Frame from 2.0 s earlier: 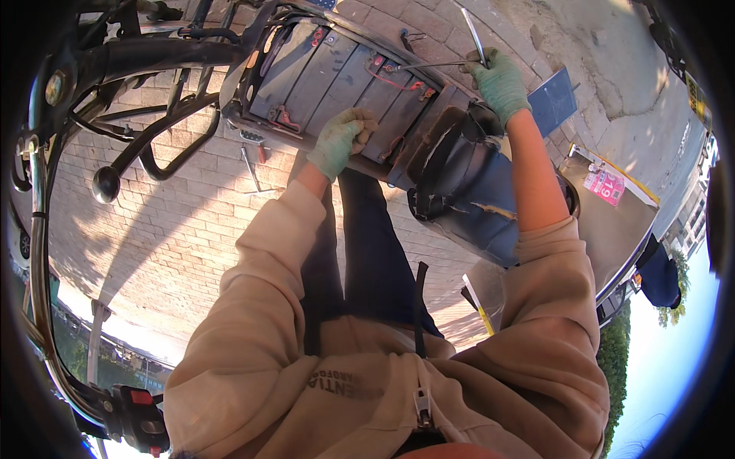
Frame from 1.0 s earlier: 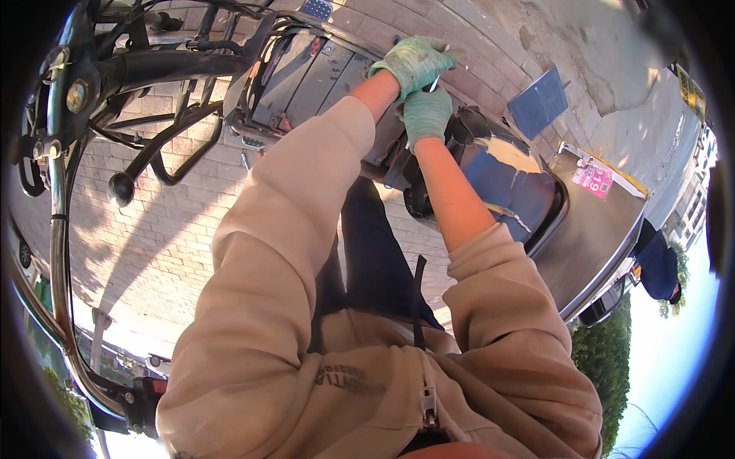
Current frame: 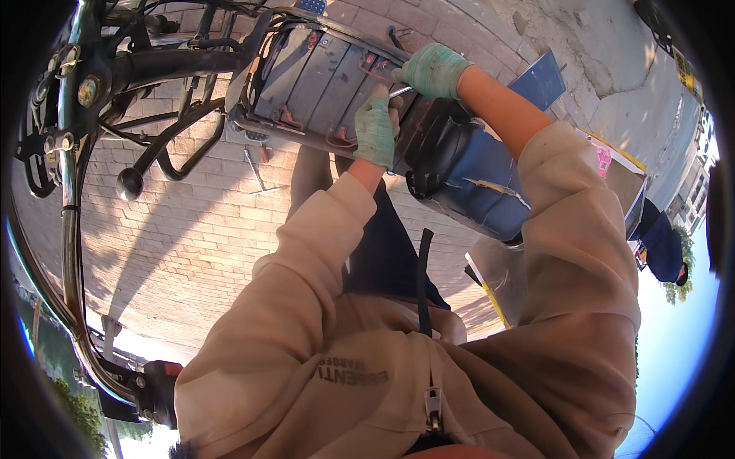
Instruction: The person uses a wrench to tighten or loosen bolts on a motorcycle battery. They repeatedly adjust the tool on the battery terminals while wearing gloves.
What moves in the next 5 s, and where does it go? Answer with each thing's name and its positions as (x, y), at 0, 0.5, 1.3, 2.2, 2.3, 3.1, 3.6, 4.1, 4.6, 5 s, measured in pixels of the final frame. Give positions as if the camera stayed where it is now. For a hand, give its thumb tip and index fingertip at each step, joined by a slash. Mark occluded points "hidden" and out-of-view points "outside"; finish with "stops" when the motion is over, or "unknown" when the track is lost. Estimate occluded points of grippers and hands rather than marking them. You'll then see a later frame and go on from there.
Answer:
metal T-handle socket wrench: (402, 91) (420, 77) (375, 63) (410, 71) (409, 71) (413, 64) (411, 62) (403, 71) (406, 61) (410, 60)
left hand: (381, 85)/(397, 108) (394, 100)/(407, 117) (381, 74)/(379, 66) (403, 76)/(397, 68) (404, 76)/(398, 68) (406, 74)/(399, 69) (407, 75)/(399, 68) (406, 74)/(402, 68) stops
right hand: (420, 83)/(407, 77) (400, 79)/(409, 89) (419, 85)/(376, 68) (417, 74)/(409, 62) (418, 71)/(410, 59) (419, 76)/(408, 67) (421, 69)/(408, 53) (426, 76)/(399, 69) (419, 70)/(413, 56) (425, 71)/(409, 52)

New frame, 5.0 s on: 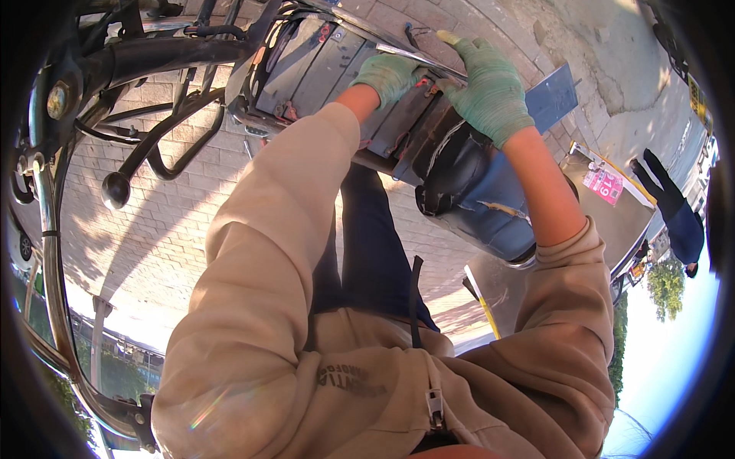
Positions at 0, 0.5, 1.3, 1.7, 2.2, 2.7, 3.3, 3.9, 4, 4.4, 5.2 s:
metal T-handle socket wrench: (432, 64) (442, 75) (442, 72) (442, 70) (439, 68) (427, 82) (426, 67) (423, 77) (428, 53) (431, 89) (436, 99)
left hand: (427, 73)/(415, 69) (425, 79)/(418, 70) (424, 74)/(417, 69) (425, 73)/(417, 67) (423, 74)/(415, 68) (421, 76)/(418, 70) (422, 74)/(413, 70) (421, 77)/(415, 70) (420, 74)/(413, 68) (418, 77)/(416, 72) (392, 74)/(388, 66)
right hand: (449, 80)/(434, 57) (452, 79)/(446, 56) (446, 77)/(445, 52) (432, 72)/(456, 36) (450, 77)/(440, 63) (446, 75)/(430, 57) (445, 83)/(427, 67) (445, 83)/(434, 71) (445, 85)/(429, 71) (446, 75)/(462, 50) (456, 103)/(436, 88)

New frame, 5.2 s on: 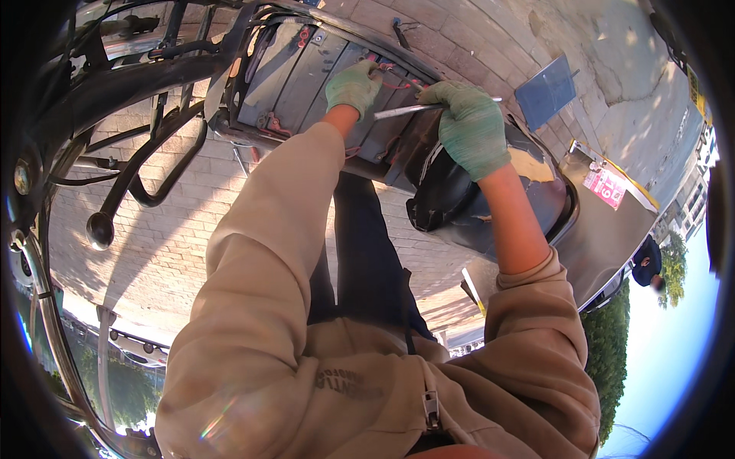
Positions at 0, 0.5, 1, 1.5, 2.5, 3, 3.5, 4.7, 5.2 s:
metal T-handle socket wrench: (425, 107) (447, 53) (415, 131) (435, 95) (477, 88) (479, 85) (479, 82) (472, 95) (472, 95)
left hand: (379, 76)/(375, 67) (388, 70)/(390, 63) (383, 75)/(387, 64) (381, 73)/(380, 62) (386, 68)/(383, 62) (380, 73)/(376, 77) (374, 190)/(381, 186) (379, 167)/(382, 161) (383, 149)/(388, 146)
right hand: (447, 110)/(425, 94) (453, 92)/(448, 74) (453, 108)/(441, 95) (454, 101)/(445, 82) (488, 95)/(489, 85) (492, 90)/(490, 80) (490, 83)/(488, 74) (471, 99)/(473, 87) (480, 107)/(482, 96)

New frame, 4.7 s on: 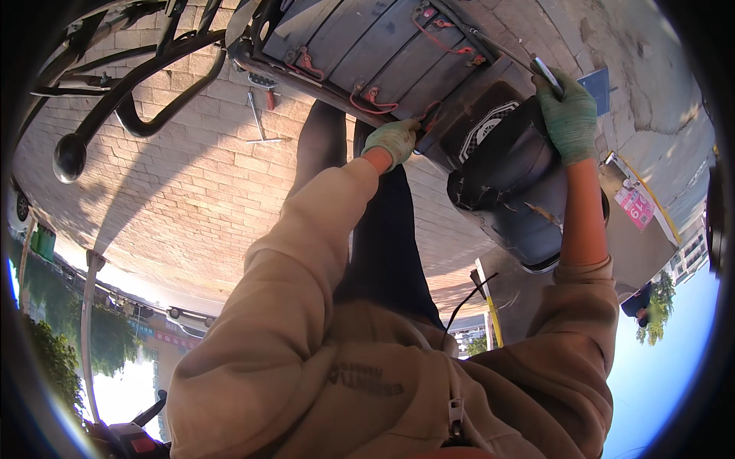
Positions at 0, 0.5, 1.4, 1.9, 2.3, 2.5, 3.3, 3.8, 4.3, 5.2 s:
long red battery cable: (434, 41) (434, 41) (434, 41) (434, 41) (434, 41) (434, 41) (434, 41) (434, 41) (434, 41) (423, 53)
left hand: (411, 132)/(415, 127) (419, 113)/(423, 111) outside outside outside outside outside outside outside (367, 96)/(358, 107)
right hand: (538, 78)/(539, 67) (547, 88)/(548, 79) (542, 86)/(540, 75) (546, 86)/(544, 70) (547, 85)/(547, 69) stops

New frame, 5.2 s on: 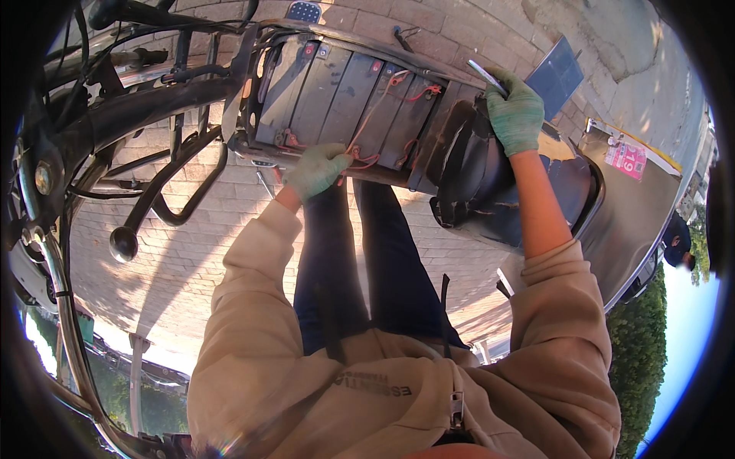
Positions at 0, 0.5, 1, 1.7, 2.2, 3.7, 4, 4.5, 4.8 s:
metal T-handle socket wrench: (485, 78) (514, 80) (512, 77) (512, 78) (513, 79) (503, 77) (502, 75) (490, 84) (469, 96)
long red battery cable: (373, 110) (376, 135) (360, 124) (348, 60) (350, 60) (376, 65) stops
left hand: (348, 158)/(344, 168) (320, 189)/(312, 196) (299, 153)/(300, 159) (298, 74)/(291, 72) (291, 59)/(285, 56) (355, 85)/(349, 80) (355, 92)/(351, 85) (378, 93)/(369, 86) (348, 101)/(338, 108)
right hand: (491, 87)/(489, 71) (513, 81)/(515, 63) (511, 80)/(512, 63) (511, 83)/(512, 64) (512, 83)/(513, 65) (504, 79)/(507, 63) (503, 79)/(506, 62) (485, 88)/(485, 82) (489, 107)/(483, 96)

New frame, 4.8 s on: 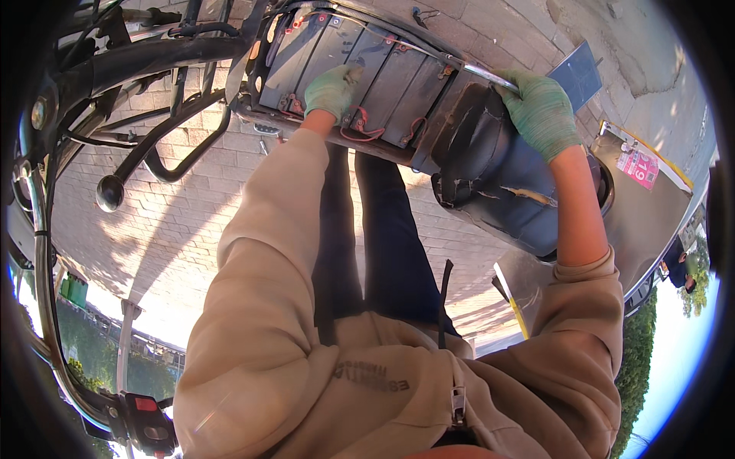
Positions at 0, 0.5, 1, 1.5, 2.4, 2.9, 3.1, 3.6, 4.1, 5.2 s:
metal T-handle socket wrench: (482, 73) (458, 147) (419, 173) (410, 173) (404, 194) (397, 188) (399, 187) (408, 180) (393, 136) (367, 138)
short red jumper wire: (362, 137) (341, 142) (346, 149) (370, 174) (372, 170) (359, 169) (355, 166) (355, 152) (366, 166) (373, 181)
left hand: (358, 72)/(347, 79) (302, 121)/(297, 127) (321, 117)/(313, 118) (347, 139)/(344, 139) (358, 144)/(358, 133) (353, 143)/(353, 134) (349, 142)/(349, 135) (341, 159)/(348, 147) (352, 145)/(349, 140) (348, 148)/(349, 146)
right hand: (502, 87)/(497, 75) (445, 149)/(442, 135) (406, 175)/(409, 165) (399, 171)/(401, 162) (390, 184)/(390, 176) (386, 184)/(388, 177) (387, 183)/(388, 176) (395, 169)/(389, 167) (380, 143)/(380, 140) (384, 131)/(378, 121)

